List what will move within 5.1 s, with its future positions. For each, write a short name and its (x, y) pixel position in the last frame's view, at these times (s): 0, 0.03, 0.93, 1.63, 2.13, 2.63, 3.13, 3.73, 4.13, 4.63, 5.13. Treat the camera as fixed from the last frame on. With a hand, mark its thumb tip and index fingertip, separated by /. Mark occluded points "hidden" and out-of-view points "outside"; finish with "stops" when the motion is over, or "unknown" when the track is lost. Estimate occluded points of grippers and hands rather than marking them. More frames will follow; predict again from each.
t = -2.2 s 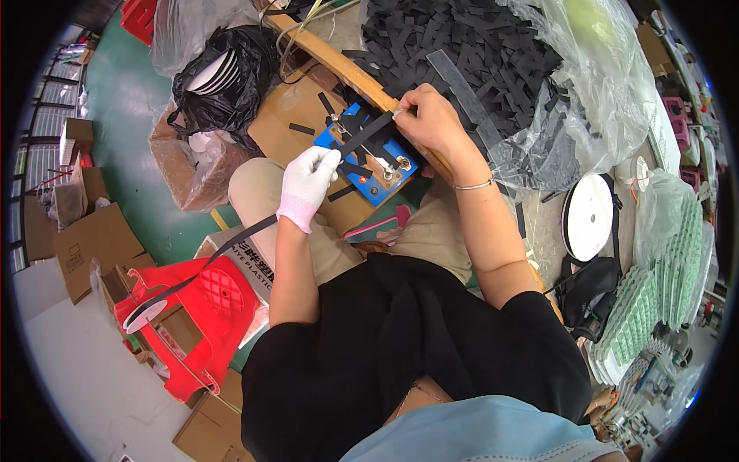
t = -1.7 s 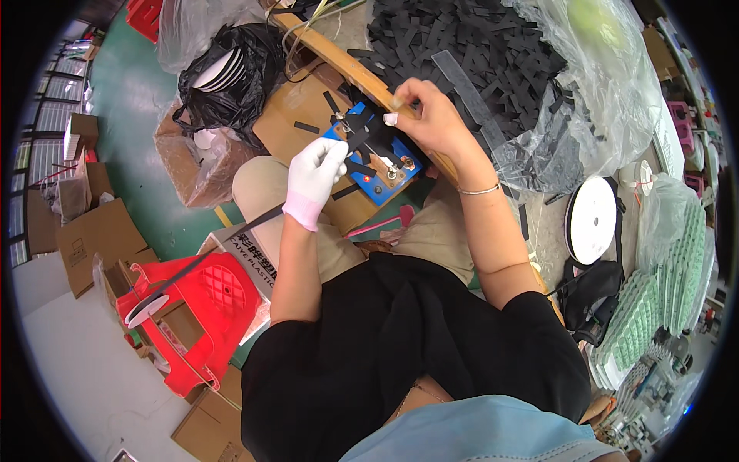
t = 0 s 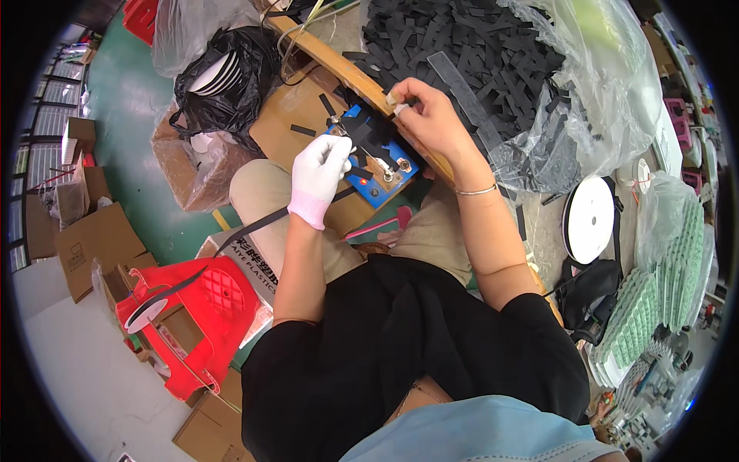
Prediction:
left hand: (347, 141)/(350, 152) (344, 142)/(347, 153) (346, 147)/(349, 156) (336, 158)/(336, 169) (339, 147)/(342, 158) (338, 153)/(339, 162) (333, 157)/(333, 165) (349, 143)/(351, 151) (333, 158)/(334, 166) (342, 145)/(344, 153) (348, 140)/(352, 147)
right hand: (390, 110)/(388, 103) (392, 106)/(389, 100) (378, 131)/(378, 129) (400, 120)/(404, 118) (379, 128)/(377, 126) (399, 117)/(405, 118) (397, 119)/(402, 116) (390, 122)/(391, 124) (399, 118)/(403, 117) (379, 122)/(383, 123) (379, 121)/(383, 125)

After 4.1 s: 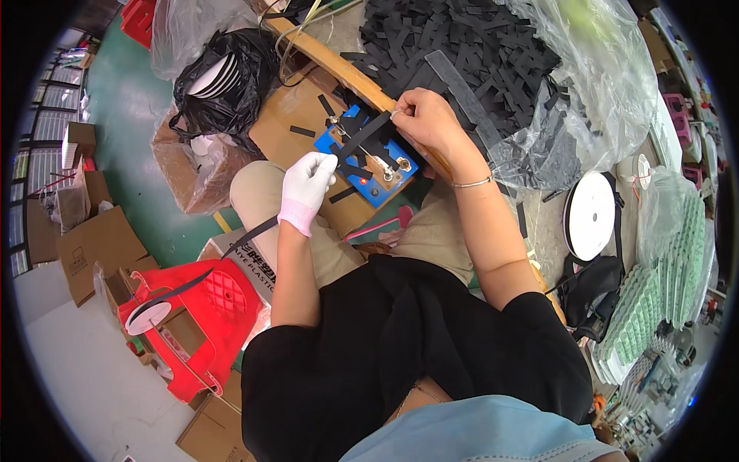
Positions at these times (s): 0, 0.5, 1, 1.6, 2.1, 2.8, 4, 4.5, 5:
left hand: (332, 159)/(334, 167) (341, 145)/(343, 153) (348, 140)/(351, 147) (338, 157)/(340, 167) (339, 150)/(342, 160) (351, 139)/(355, 148) (344, 140)/(347, 151) (337, 157)/(339, 168) (331, 156)/(333, 167)
right hand: (398, 118)/(402, 116) (378, 122)/(382, 123) (378, 121)/(383, 125) (398, 118)/(402, 116) (378, 118)/(392, 117) (377, 128)/(378, 128) (376, 127)/(374, 125) (396, 116)/(403, 115) (389, 119)/(400, 112)

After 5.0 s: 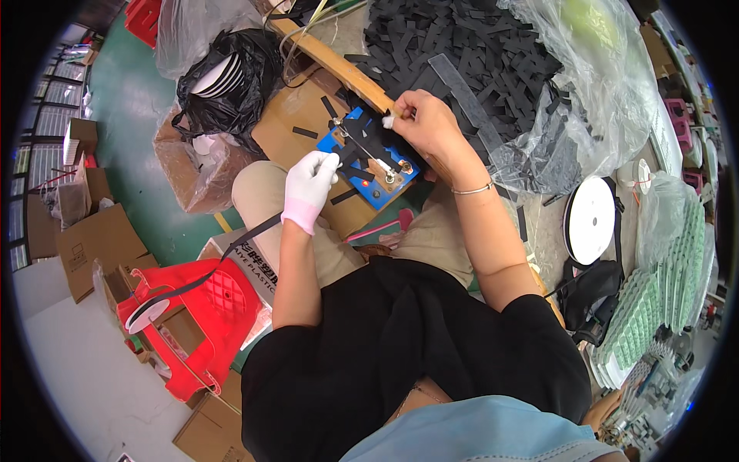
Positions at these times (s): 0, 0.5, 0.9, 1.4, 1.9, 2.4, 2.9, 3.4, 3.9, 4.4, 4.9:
left hand: (334, 157)/(336, 168) (345, 139)/(350, 148) (342, 145)/(346, 153) (351, 149)/(353, 159) (340, 161)/(341, 171) (347, 146)/(351, 157) (339, 159)/(341, 171) (330, 160)/(335, 171) (346, 143)/(352, 155) (353, 149)/(354, 160) (341, 156)/(343, 168)
right hand: (393, 122)/(404, 114) (385, 116)/(398, 116) (415, 87)/(426, 58) (389, 128)/(390, 127) (401, 119)/(408, 118) (379, 128)/(379, 131) (400, 121)/(405, 120) (389, 123)/(398, 120) (386, 114)/(392, 104) (391, 124)/(392, 125) (401, 117)/(407, 117)

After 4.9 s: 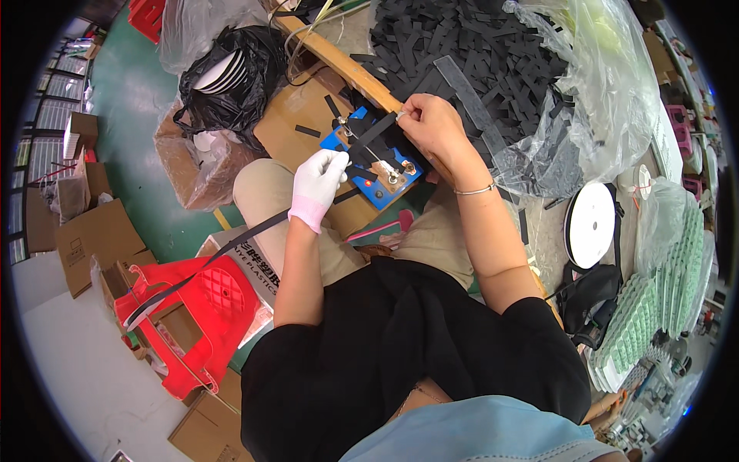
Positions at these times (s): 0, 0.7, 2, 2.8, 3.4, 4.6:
left hand: (344, 156)/(346, 167) (352, 140)/(356, 150) (340, 156)/(340, 167) (352, 144)/(353, 155) (339, 159)/(339, 170) (355, 140)/(359, 151)
right hand: (404, 117)/(411, 117) (392, 112)/(394, 101) (402, 121)/(407, 121) (391, 123)/(392, 125) (404, 119)/(410, 115) (386, 117)/(385, 120)

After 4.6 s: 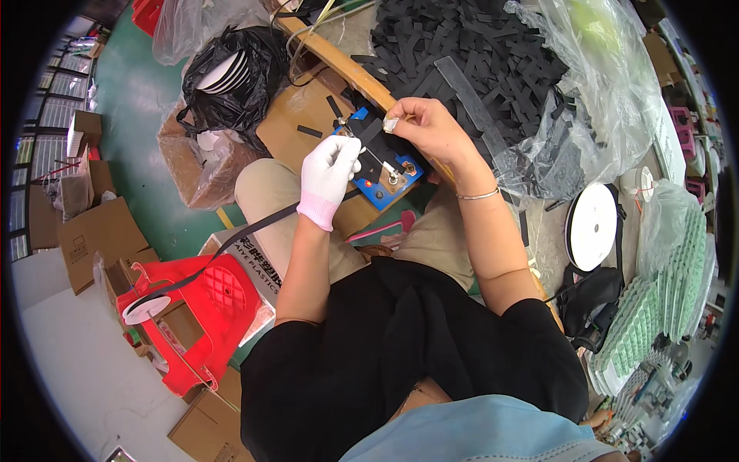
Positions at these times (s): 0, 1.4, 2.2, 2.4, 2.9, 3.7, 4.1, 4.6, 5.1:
left hand: (355, 142)/(359, 152) (344, 143)/(352, 153) (341, 157)/(343, 169) (341, 159)/(342, 171) (346, 146)/(350, 157) (346, 150)/(351, 157) (352, 143)/(355, 150) (338, 156)/(341, 166) (339, 151)/(342, 159)
right hand: (385, 119)/(385, 122) (391, 118)/(379, 112) (403, 119)/(409, 119) (403, 121)/(408, 119) (384, 126)/(385, 125) (392, 117)/(394, 126) (394, 119)/(393, 124) (404, 119)/(409, 119) (392, 114)/(397, 118)

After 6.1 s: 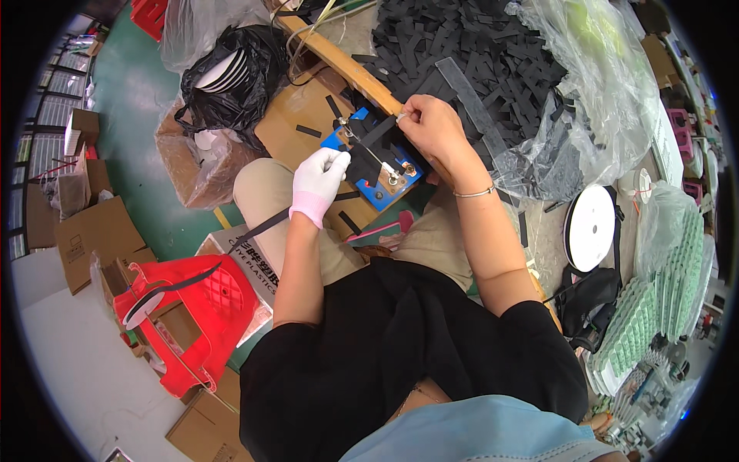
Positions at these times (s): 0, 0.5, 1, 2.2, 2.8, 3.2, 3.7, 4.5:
long black ribbon: (268, 224) (268, 216) (264, 225) (269, 218) (268, 221) (247, 234) (236, 241) (221, 264)
white ribbon spool: (143, 308) (146, 311) (145, 308) (145, 309) (145, 308) (148, 314) (145, 319) (146, 324)
left hand: (344, 157)/(343, 165) (348, 141)/(350, 148) (339, 160)/(339, 170) (354, 149)/(355, 157) (346, 156)/(344, 167) (310, 169)/(320, 177) (286, 171)/(299, 176) (274, 187)/(285, 188)
right hand: (404, 119)/(411, 118) (386, 125)/(386, 125) (402, 122)/(407, 120) (402, 121)/(407, 121) (404, 120)/(410, 118) (437, 85)/(461, 58) (451, 82)/(455, 78) (510, 174)/(523, 164)

